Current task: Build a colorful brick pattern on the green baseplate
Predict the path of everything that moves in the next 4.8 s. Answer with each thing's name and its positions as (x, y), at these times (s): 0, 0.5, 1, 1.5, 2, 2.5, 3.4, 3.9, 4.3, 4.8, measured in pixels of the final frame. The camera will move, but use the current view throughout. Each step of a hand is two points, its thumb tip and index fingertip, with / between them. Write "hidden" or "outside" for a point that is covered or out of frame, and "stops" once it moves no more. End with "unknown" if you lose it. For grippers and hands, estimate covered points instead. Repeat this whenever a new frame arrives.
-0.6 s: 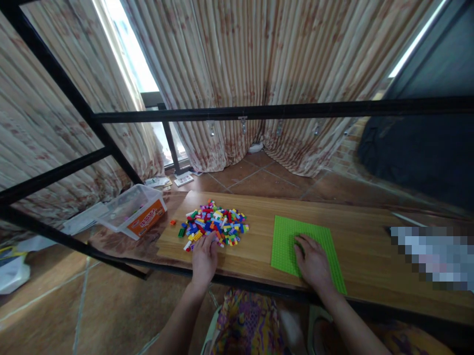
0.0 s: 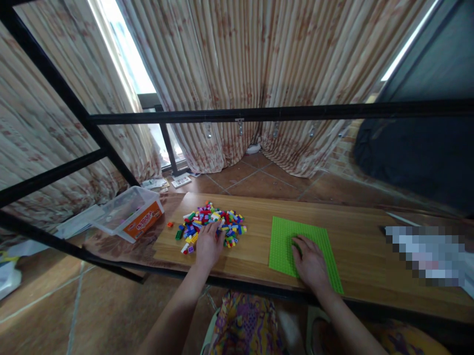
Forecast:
yellow brick: hidden hidden (241, 239) (274, 280) hidden hidden (307, 290) (264, 249) (251, 238) (251, 239)
green rectangular brick: hidden hidden (243, 247) (272, 287) (279, 296) (285, 300) (314, 292) (266, 251) (244, 237) (244, 237)
long white brick: hidden hidden (246, 253) (267, 292) (277, 300) (288, 308) (289, 310) (242, 259) (236, 251) (238, 251)
left hand: (222, 231)/(222, 222) (218, 218)/(217, 209) (236, 244)/(244, 228) (270, 267)/(283, 276) (277, 284)/(289, 295) (283, 285)/(292, 293) (288, 279)/(302, 291) (245, 242)/(246, 247) (231, 236)/(233, 230) (233, 237)/(235, 232)
right hand: (294, 247)/(292, 240) (294, 247)/(290, 240) (282, 252)/(275, 235) (274, 297)/(270, 272) (289, 305)/(278, 282) (301, 307)/(283, 287) (327, 282)/(305, 270) (265, 239)/(264, 238) (253, 233)/(251, 228) (250, 251)/(248, 242)

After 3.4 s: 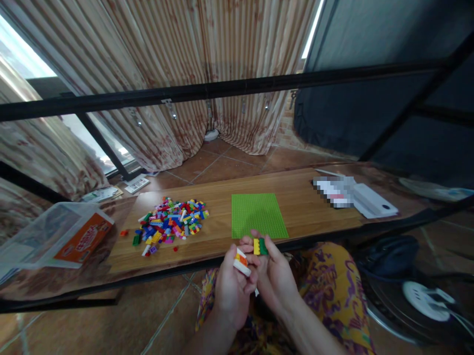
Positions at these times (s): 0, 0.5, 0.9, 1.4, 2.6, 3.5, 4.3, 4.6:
yellow brick: (256, 247) (224, 227) (213, 221) stops
green rectangular brick: (263, 247) (226, 229) (205, 222) stops
long white brick: (241, 267) (205, 243) (200, 238) (202, 237) (205, 231) stops
small orange brick: (242, 260) hidden hidden hidden (196, 235) stops
dark green rounded brick: (137, 239) (137, 239) (137, 239) (137, 239) (137, 239) (134, 244) (119, 240) (120, 220)
left hand: (237, 244)/(250, 249) (202, 226)/(207, 231) (189, 225)/(193, 219) (192, 226)/(195, 220) (159, 245)/(151, 238) (137, 246)/(133, 238) (124, 242)/(125, 232) (125, 221)/(125, 215)
right hand: (266, 235)/(253, 232) (221, 218)/(222, 218) (211, 216)/(210, 212) (210, 233)/(208, 225) (207, 240)/(202, 240) stops

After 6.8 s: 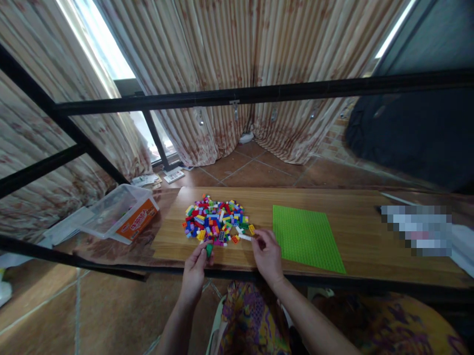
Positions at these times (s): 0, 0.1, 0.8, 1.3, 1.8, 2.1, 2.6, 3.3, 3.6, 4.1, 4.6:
yellow brick: (252, 230) (251, 229) (277, 231) (324, 227) (302, 216) (295, 217) stops
dark green rounded brick: (209, 249) (209, 248) (226, 247) (289, 221) (287, 226) (283, 230) (278, 224) stops
left hand: (207, 249)/(210, 242) (208, 249)/(210, 243) (228, 252)/(225, 244) (287, 226)/(293, 221) (284, 228)/(287, 224) (282, 233)/(283, 229) (278, 227)/(279, 224) (280, 221)/(282, 226) (278, 221)/(279, 222) stops
right hand: (255, 239)/(251, 234) (254, 235)/(252, 229) (279, 230)/(277, 227) (324, 229)/(322, 223) (307, 219)/(300, 213) (302, 220)/(294, 213) (302, 220)/(294, 213) (302, 219)/(295, 218) stops

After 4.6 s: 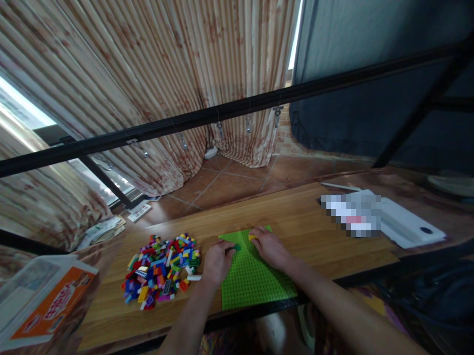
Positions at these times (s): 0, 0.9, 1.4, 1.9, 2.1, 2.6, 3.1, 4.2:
yellow brick: (252, 237) hidden hidden (247, 245) stops
left hand: (232, 250)/(237, 248) (232, 249)/(237, 252) (233, 251)/(239, 251) (226, 255)/(229, 237) (228, 261)/(230, 243) (242, 264)/(240, 248) (241, 264)/(243, 248) (234, 279)/(233, 257)
right hand: (253, 239)/(249, 238) (244, 252)/(239, 253) (246, 254)/(239, 251) (249, 247)/(244, 243) (250, 245)/(246, 241) (246, 247)/(245, 247) (245, 247)/(244, 248) (261, 233)/(255, 228)

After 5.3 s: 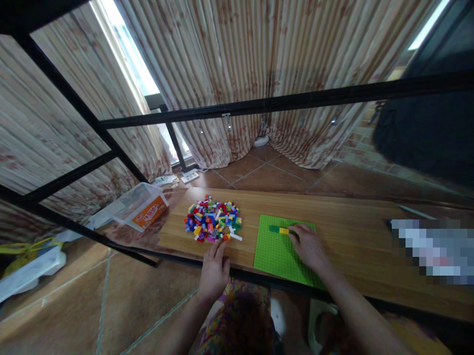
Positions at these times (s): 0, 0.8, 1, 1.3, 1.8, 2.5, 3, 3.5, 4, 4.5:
yellow brick: (284, 231) (282, 229) (281, 229) (280, 232) (286, 221) (285, 220) (285, 219) (285, 220) (288, 217) (305, 214)
small purple brick: hidden hidden hidden hidden hidden hidden (198, 233) (198, 233) (255, 232) (274, 227)
left hand: (226, 259)/(228, 243) (252, 249)/(256, 235) (275, 244)/(275, 228) (275, 243)/(275, 229) (245, 238)/(246, 225) (201, 238)/(203, 234) (203, 236)/(202, 235) (202, 232)/(201, 233) (256, 228)/(256, 227) (276, 225)/(275, 225)
right hand: (291, 234)/(286, 231) (281, 231)/(279, 228) (280, 231)/(277, 229) (279, 229)/(277, 231) (285, 223)/(284, 223) (286, 223)/(285, 223) (285, 223)/(284, 223) (285, 223)/(284, 222) (287, 220)/(285, 217) (294, 213)/(290, 215)

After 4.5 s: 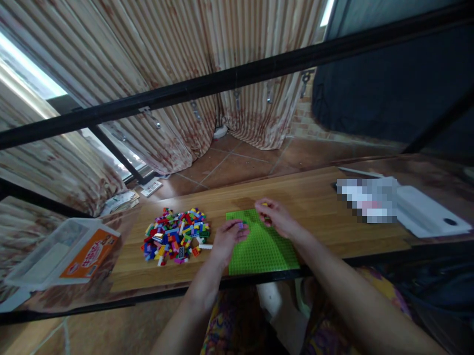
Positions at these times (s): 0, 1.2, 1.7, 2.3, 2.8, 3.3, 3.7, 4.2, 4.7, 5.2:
yellow brick: (265, 205) (259, 221) (259, 223) (254, 221) (251, 218) (255, 219) (260, 220) (255, 222) stops
left hand: (242, 224)/(242, 222) (237, 241)/(245, 222) stops
right hand: (255, 207)/(254, 208) (249, 224)/(247, 223) (250, 225)/(247, 225) (259, 226)/(256, 221) (253, 224)/(248, 215) (258, 216)/(254, 217) (260, 223)/(256, 218) (256, 224)/(252, 224) stops

